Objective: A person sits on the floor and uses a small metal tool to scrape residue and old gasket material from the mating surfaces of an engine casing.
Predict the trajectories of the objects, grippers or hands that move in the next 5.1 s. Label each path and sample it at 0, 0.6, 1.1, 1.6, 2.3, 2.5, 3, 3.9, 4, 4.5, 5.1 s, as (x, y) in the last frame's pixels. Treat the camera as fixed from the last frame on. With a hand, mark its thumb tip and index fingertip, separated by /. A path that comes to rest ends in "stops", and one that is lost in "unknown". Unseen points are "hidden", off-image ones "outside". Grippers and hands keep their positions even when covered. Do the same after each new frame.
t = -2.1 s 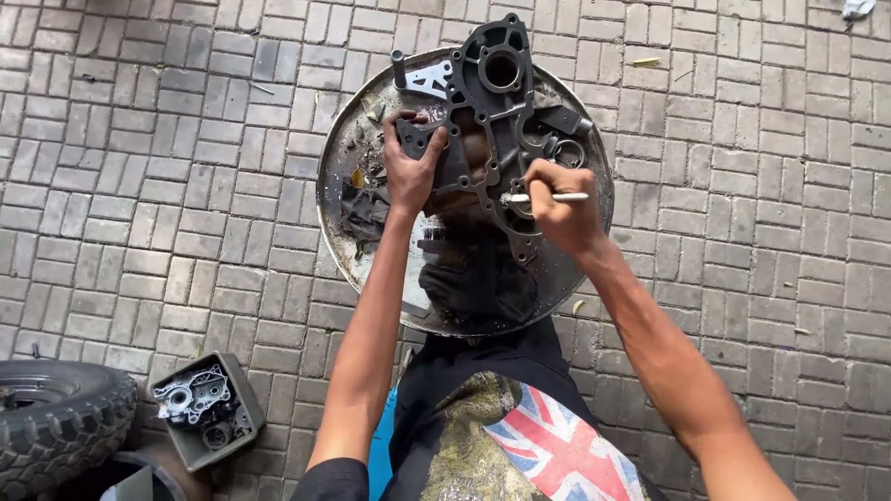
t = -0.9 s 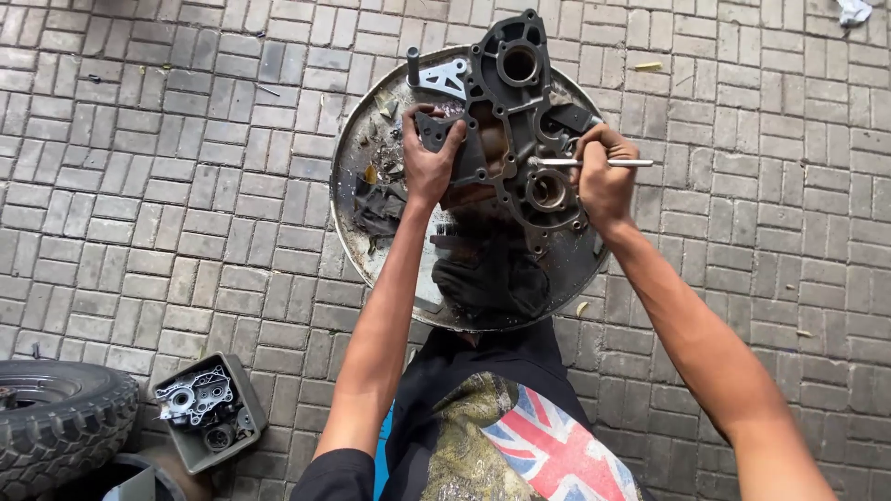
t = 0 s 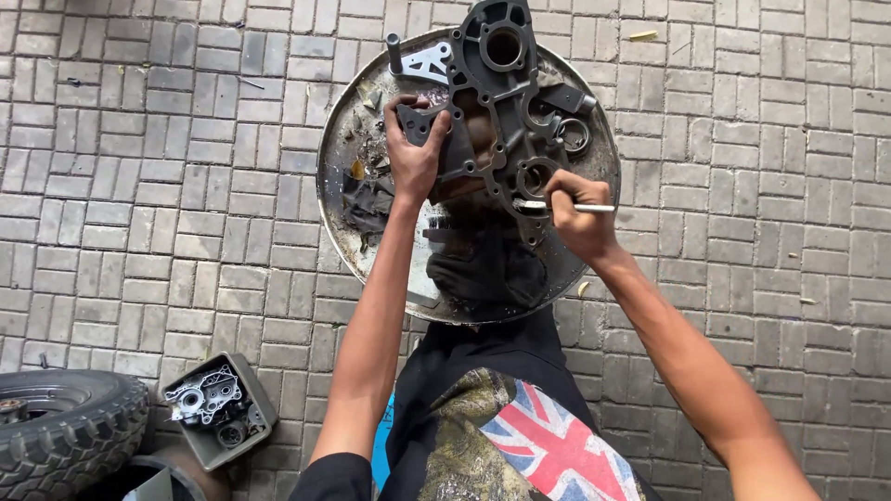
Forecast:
thin metal scraper tool: (565, 206) (567, 197) (571, 169) (559, 167) (573, 166) (589, 164) (584, 168) (571, 171) (563, 167) (560, 187) (570, 208)
right hand: (559, 195)/(547, 211) (557, 186)/(538, 201) (558, 177)/(551, 195) (546, 177)/(551, 191) (549, 178)/(548, 197) (568, 174)/(567, 194) (570, 172)/(568, 187) (556, 179)/(565, 188) (553, 177)/(561, 186) (540, 189)/(549, 196) (552, 201)/(549, 204)

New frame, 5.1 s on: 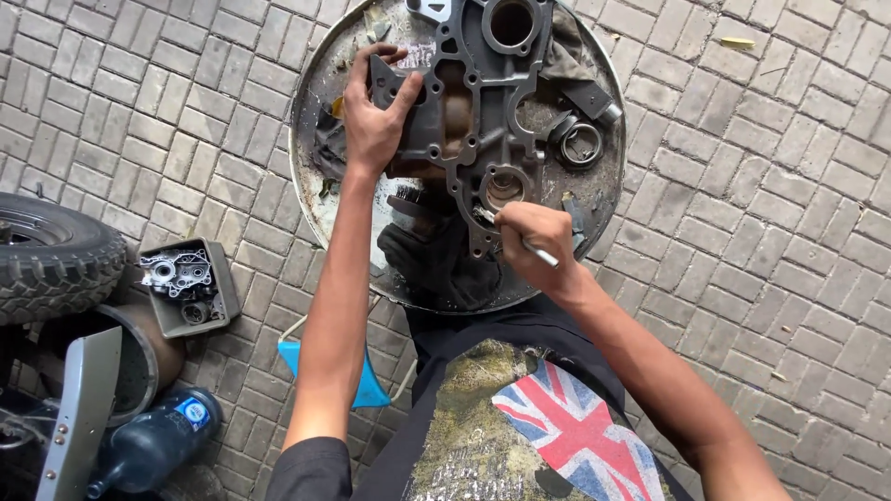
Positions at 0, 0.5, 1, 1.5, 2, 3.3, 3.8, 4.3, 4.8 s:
thin metal scraper tool: (521, 238) (515, 234) (539, 226) (538, 230) (531, 226) (526, 234) (516, 228) (579, 229) (537, 238)
right hand: (505, 223)/(498, 226) (502, 219)/(497, 226) (512, 215)/(507, 227) (512, 221)/(512, 231) (509, 215)/(512, 232) (507, 222)/(501, 235) (497, 215)/(494, 230) (563, 209)/(543, 212) (526, 225)/(513, 232)

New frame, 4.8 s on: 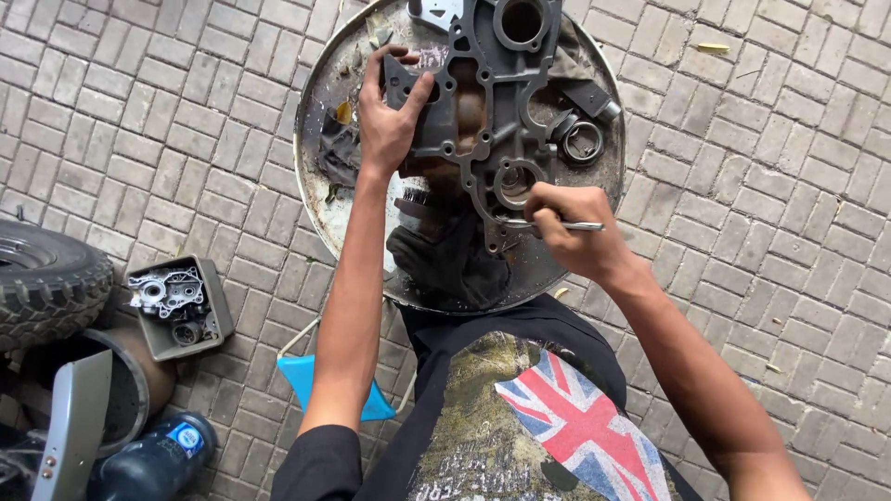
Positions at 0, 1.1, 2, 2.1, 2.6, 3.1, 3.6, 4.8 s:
thin metal scraper tool: (554, 225) (555, 186) (569, 191) (548, 198) (564, 190) (569, 188) (552, 192) (546, 189)
right hand: (543, 213)/(531, 221) (534, 190)/(537, 211) (544, 189)/(543, 208) (528, 194)/(531, 206) (540, 192)/(532, 214) (541, 199)/(540, 222) (525, 195)/(517, 212) (524, 186)/(519, 204)

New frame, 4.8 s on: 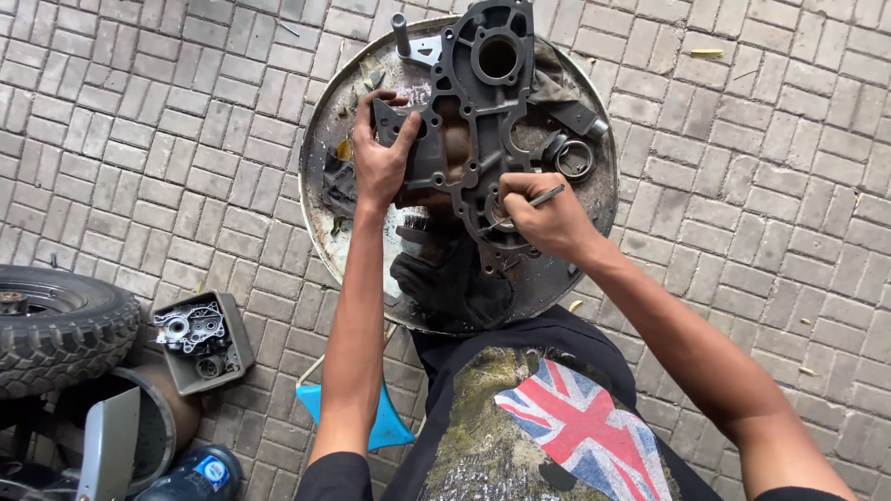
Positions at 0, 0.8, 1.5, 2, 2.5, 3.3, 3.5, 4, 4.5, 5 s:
thin metal scraper tool: (533, 203) (518, 215) (521, 222) (504, 209) (503, 213) (525, 247) (522, 205) (520, 181) (528, 116) (532, 131)
right hand: (512, 201)/(509, 218) (509, 201)/(502, 213) (509, 207)/(513, 223) (501, 195)/(497, 210) (497, 199)/(492, 212) (516, 233)/(504, 247) (510, 189)/(498, 200) (506, 165)/(498, 179) (515, 137)/(497, 151) (511, 143)/(493, 157)

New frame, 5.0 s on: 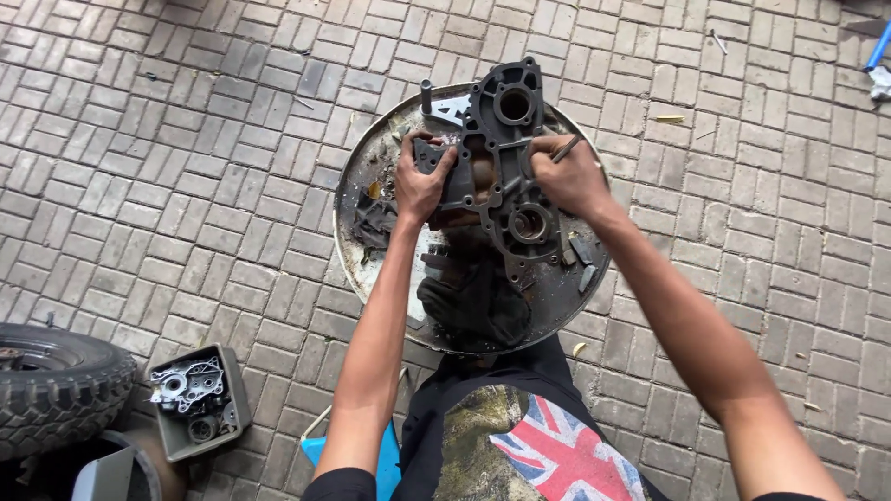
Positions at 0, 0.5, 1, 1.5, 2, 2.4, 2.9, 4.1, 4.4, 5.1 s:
thin metal scraper tool: (557, 156) (567, 173) (526, 143) (524, 176) (533, 164) (547, 162) (547, 163) (593, 307) (622, 293) (515, 311)
left hand: (460, 151)/(437, 139) (459, 150)/(434, 136) (457, 149)/(434, 136) (459, 147)/(435, 134) (459, 148)/(434, 134) (457, 147)/(433, 134) (455, 147)/(430, 135) (476, 288)/(464, 283) (488, 304)/(478, 302) (439, 311)/(447, 315)
right hand: (539, 167)/(524, 178) (550, 170)/(538, 181) (516, 154)/(506, 165) (517, 181)/(513, 186) (518, 167)/(514, 175) (529, 171)/(518, 182) (531, 169)/(520, 184) (596, 292)/(574, 303) (640, 277)/(612, 283) (535, 306)/(528, 295)

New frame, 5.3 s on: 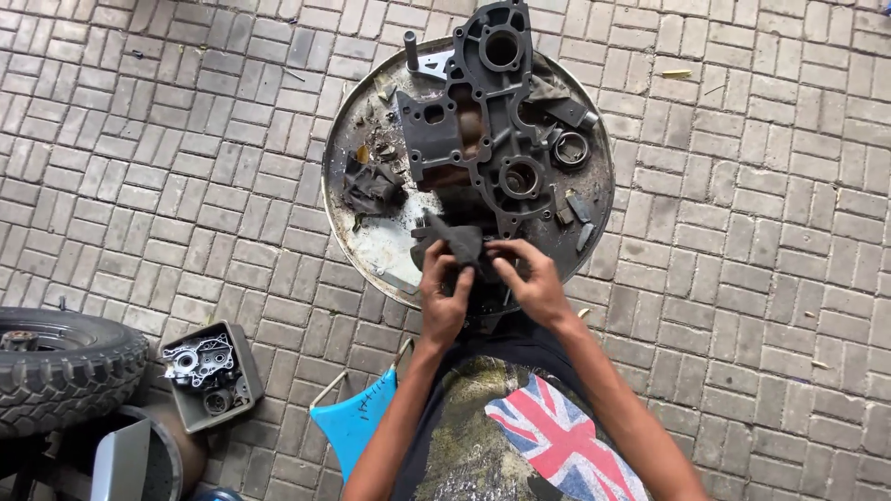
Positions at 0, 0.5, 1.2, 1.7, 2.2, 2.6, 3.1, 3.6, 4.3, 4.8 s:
black cloth rag: (466, 257) (493, 249) (489, 227) (486, 220) (478, 219) (486, 223) (482, 224) (493, 236) (486, 224) (488, 218)
left hand: (471, 270)/(469, 273) (503, 275)/(503, 259) (459, 229)/(462, 221) (428, 123)/(413, 98) (434, 122)/(416, 95) (433, 123)/(420, 100) (429, 126)/(421, 104) (501, 238)/(499, 231) (509, 204)/(515, 213) (430, 141)/(430, 133)
right hand: (494, 261)/(485, 246) (514, 216)/(522, 217) (505, 161)/(505, 149) (511, 149)/(500, 145) (501, 151)/(496, 157) (510, 166)/(496, 161) (512, 161)/(505, 138) (524, 215)/(520, 202) (509, 194)/(505, 184) (518, 153)/(505, 156)

